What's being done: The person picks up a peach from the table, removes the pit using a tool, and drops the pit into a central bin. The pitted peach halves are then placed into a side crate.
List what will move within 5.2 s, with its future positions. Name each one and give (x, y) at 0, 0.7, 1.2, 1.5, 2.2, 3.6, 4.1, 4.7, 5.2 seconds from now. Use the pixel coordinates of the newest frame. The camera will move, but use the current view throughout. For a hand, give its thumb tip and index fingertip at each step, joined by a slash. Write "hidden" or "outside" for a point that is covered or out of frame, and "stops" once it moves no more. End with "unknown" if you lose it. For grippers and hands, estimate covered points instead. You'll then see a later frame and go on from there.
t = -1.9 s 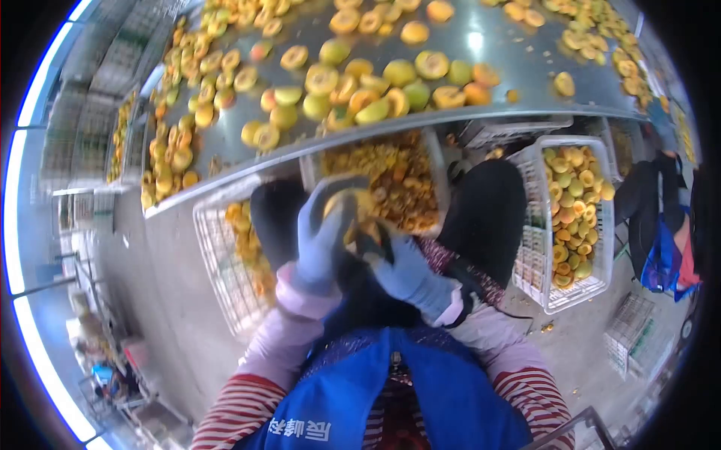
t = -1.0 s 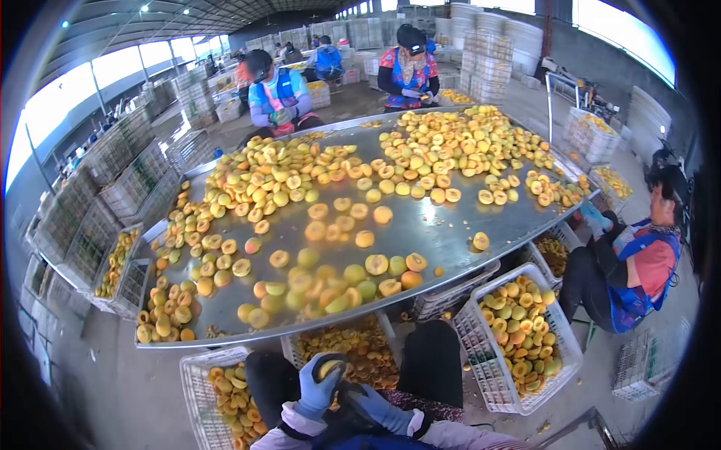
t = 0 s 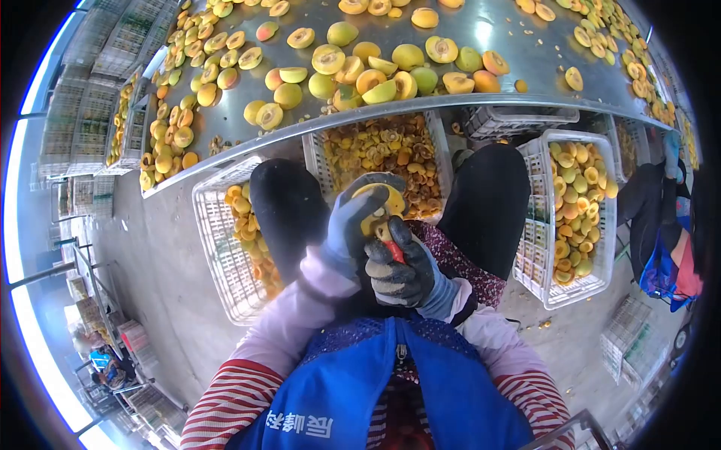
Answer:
red-handled pitting tool: (390, 242) (385, 228) (379, 193) (391, 190) (380, 231) (382, 255) (380, 258) (406, 225) (401, 192)
yellow-green peach half: (269, 116) (269, 116) (341, 154) (354, 185) (358, 210) (378, 222) (377, 221) (225, 187) hidden
golden peach half: (287, 96) (287, 96) (287, 96) (287, 96) (287, 96) (287, 96) (287, 96) (287, 96) (322, 80)
left hand: (379, 192)/(394, 184) (232, 174)/(215, 165) (345, 164)/(337, 128) (368, 208)/(356, 147) (366, 194)/(378, 189) (373, 198)/(394, 206) (383, 195)/(397, 205) (234, 175)/(225, 164) (327, 99)/(323, 89)
right hand: (395, 223)/(379, 255) (393, 207)/(371, 235) (391, 166)/(369, 199) (379, 185)/(373, 183) (370, 249)/(379, 222) (391, 232)/(380, 270) (372, 260)/(355, 281) (418, 202)/(393, 227) (405, 186)/(386, 195)

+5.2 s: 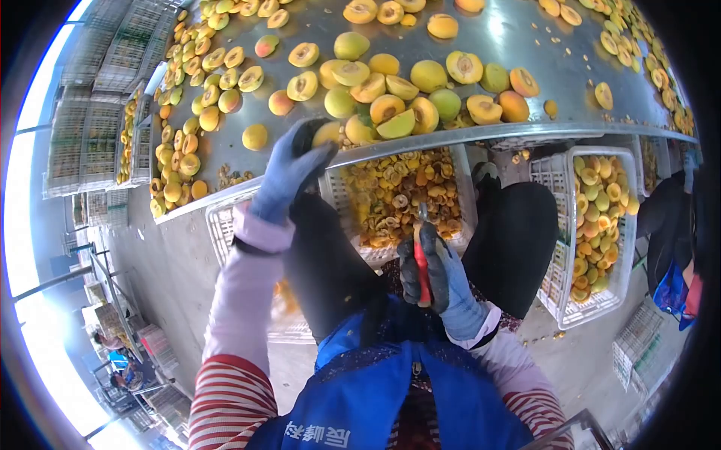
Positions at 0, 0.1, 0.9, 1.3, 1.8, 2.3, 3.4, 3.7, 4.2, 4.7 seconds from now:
red-handled pitting tool: (420, 250) (405, 241) (400, 285) (415, 314) (403, 282) (411, 267) (368, 326) (370, 325) (393, 251) (367, 246)
golden peach half: (328, 136) (360, 204) (383, 265) (411, 271) (358, 262) (336, 262) (364, 288) (346, 273) hidden hidden
round yellow peach half: (256, 136) (256, 136) (256, 136) (256, 136) (256, 136) (256, 136) (256, 136) (256, 136) (257, 131) (352, 229)
left hand: (336, 150)/(331, 128) (347, 205)/(369, 172) (392, 261)/(402, 248) (411, 257)/(428, 258) (335, 259)/(357, 242) (317, 264)/(325, 238) (331, 288)/(357, 259) (296, 271)/(321, 247) (263, 134)/(248, 118) (327, 213)/(358, 195)
right hand: (425, 244)/(404, 251) (393, 262)/(394, 242) (396, 299)/(386, 282) (425, 286)/(409, 332) (380, 291)/(388, 269) (378, 288)/(380, 272) (352, 347)/(345, 328) (368, 343)/(361, 330) (384, 258)/(377, 256) (365, 266)/(371, 242)

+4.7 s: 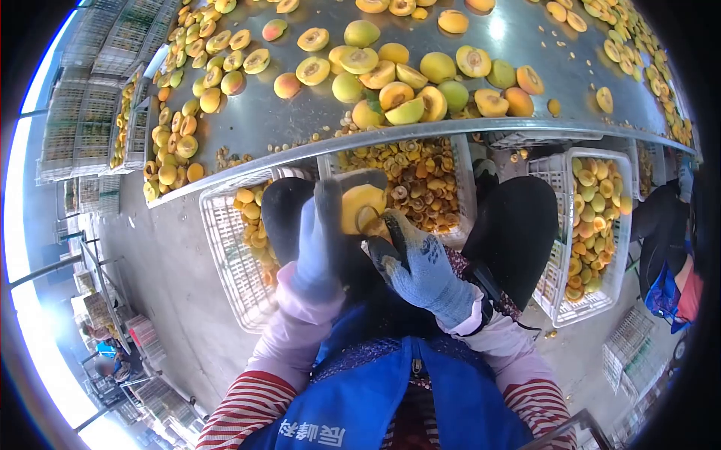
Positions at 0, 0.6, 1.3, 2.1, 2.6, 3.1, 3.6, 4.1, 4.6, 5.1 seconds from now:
red-handled pitting tool: (377, 227) (390, 265) (394, 269) (395, 282) (401, 309) (427, 278) (410, 269) (424, 247) (415, 262) (436, 251)
round yellow peach half: (363, 209) (382, 249) (389, 253) (383, 268) (402, 264) (372, 261) hidden hidden hidden hidden
greenish peach half: (348, 88) (348, 88) (348, 88) (348, 88) (348, 88) (348, 88) (348, 88) (349, 116) (386, 229) (398, 261)
left hand: (343, 186)/(372, 173) (384, 247)/(389, 227) (385, 242)/(391, 240) (397, 287)/(392, 248) (403, 253)/(410, 248) (346, 237)/(370, 235) (345, 117)/(332, 88) (357, 137)/(348, 101) (376, 220)/(390, 204) (397, 244)/(409, 229)
right hand: (375, 248)/(381, 224) (385, 288)/(392, 254) (381, 297)/(386, 262) (386, 299)/(396, 269) (409, 294)/(388, 293) (433, 255)/(418, 289) (419, 232)/(395, 262) (438, 226)/(408, 238) (424, 254)/(414, 234) (414, 271)/(425, 232)

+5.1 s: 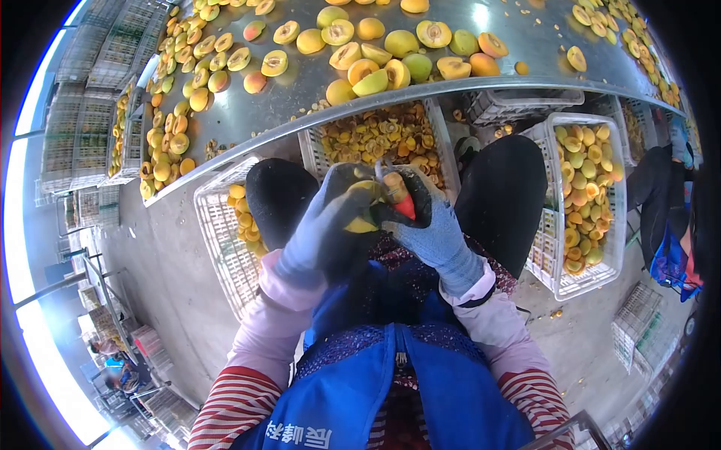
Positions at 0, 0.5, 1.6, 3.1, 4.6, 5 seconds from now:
red-handled pitting tool: (399, 196) (398, 191) (376, 226) (382, 252) (348, 206) (385, 192)
greenish peach half: (362, 207) (360, 209) (355, 204) (371, 222) (335, 239) hidden
left hand: (356, 186)/(370, 175) (332, 175)/(367, 173) (375, 205)/(377, 184) (363, 200)/(390, 200) (317, 182)/(356, 190) (213, 217)/(210, 210)
right hand: (379, 217)/(385, 177) (382, 199)/(395, 162) (366, 247)/(374, 216) (388, 230)/(381, 265) (341, 216)/(346, 196) (366, 208)/(368, 186)

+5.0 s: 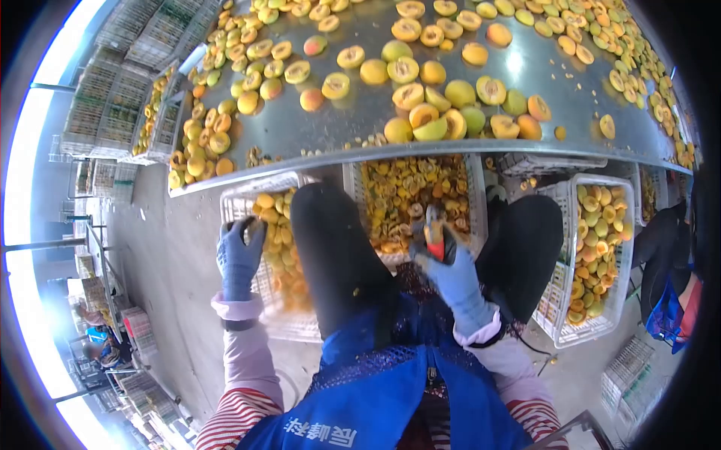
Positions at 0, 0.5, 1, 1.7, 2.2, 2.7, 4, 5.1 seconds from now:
red-handled pitting tool: (435, 236) (430, 211) (410, 221) (417, 266) (426, 262) (434, 270) (439, 287) (446, 269)
red-blushed peach half: (311, 99) (326, 93) (403, 202) (424, 235) (418, 248) (430, 251) (433, 254) hidden
left hand: (256, 228)/(253, 220) (334, 95)/(328, 94) (389, 184)/(406, 179) (410, 228)/(422, 216) (424, 240)/(427, 217) (430, 232)/(437, 226) (437, 236)/(444, 234) (278, 205)/(273, 200)
right hand: (416, 249)/(420, 228) (419, 223)/(422, 206) (405, 242)/(419, 216) (412, 272)/(428, 250) (423, 285)/(439, 257) (421, 289)/(435, 268) (445, 265)/(438, 302) (455, 242)/(430, 261)

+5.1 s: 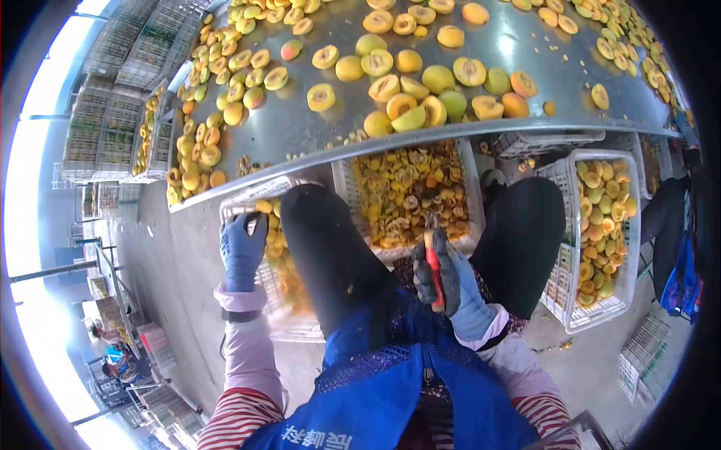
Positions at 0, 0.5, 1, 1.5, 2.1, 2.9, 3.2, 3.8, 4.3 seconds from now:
red-handled pitting tool: (433, 261) (425, 217) (406, 234) (410, 251) (416, 248) (411, 254) (418, 260) (414, 260) (415, 286)
pale yellow-green peach half: (321, 97) (355, 114) (396, 219) (399, 237) (400, 230) (399, 246) (406, 246) (410, 241) (397, 240)
left hand: (263, 211)/(259, 207) (364, 120)/(358, 104) (410, 219)/(404, 193) (406, 234)/(418, 215) (405, 221)/(409, 203) (405, 235)/(407, 217) (401, 229)/(414, 220) (407, 230)/(414, 216) (418, 236)/(423, 225)
right hand: (440, 233)/(416, 254) (429, 206)/(417, 211) (403, 254)/(410, 227) (402, 278)/(412, 242) (405, 266)/(407, 237) (413, 276)/(426, 249) (410, 278)/(424, 254) (405, 284)/(408, 259) (426, 258)/(403, 291)

